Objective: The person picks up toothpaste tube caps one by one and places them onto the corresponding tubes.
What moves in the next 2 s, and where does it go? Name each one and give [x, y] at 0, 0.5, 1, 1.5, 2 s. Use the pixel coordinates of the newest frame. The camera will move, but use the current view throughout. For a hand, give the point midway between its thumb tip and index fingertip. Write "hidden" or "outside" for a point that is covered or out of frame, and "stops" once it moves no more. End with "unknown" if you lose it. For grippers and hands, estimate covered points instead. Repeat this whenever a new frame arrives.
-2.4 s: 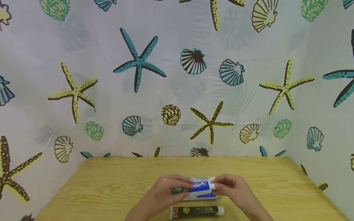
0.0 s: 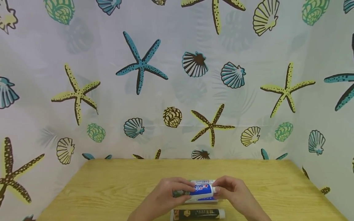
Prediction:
blue and white toothpaste tube: [194, 192] [194, 192] [195, 192] [195, 194] [201, 201]
small white toothpaste cap: [215, 190] [215, 191] [217, 191] [217, 192] [222, 201]
left hand: [184, 185] [184, 186] [185, 187] [185, 189] [190, 198]
right hand: [201, 177] [201, 177] [203, 180] [203, 181] [207, 190]

